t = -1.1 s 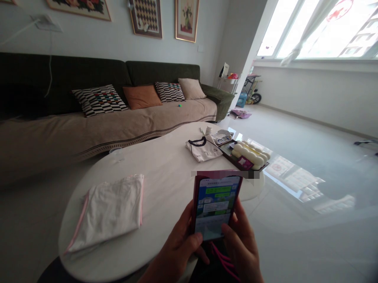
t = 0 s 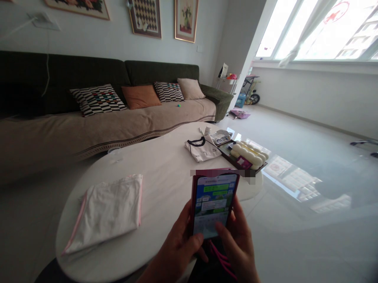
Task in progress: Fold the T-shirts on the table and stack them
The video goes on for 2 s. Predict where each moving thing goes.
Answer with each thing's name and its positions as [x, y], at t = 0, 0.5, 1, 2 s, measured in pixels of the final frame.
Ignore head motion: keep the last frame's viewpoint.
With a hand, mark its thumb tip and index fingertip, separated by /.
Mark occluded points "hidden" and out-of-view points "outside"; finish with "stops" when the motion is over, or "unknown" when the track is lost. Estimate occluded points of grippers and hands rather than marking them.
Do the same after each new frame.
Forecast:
right hand: [220, 222]/[230, 194] [221, 223]/[230, 193] [219, 226]/[231, 194] [226, 229]/[232, 196]

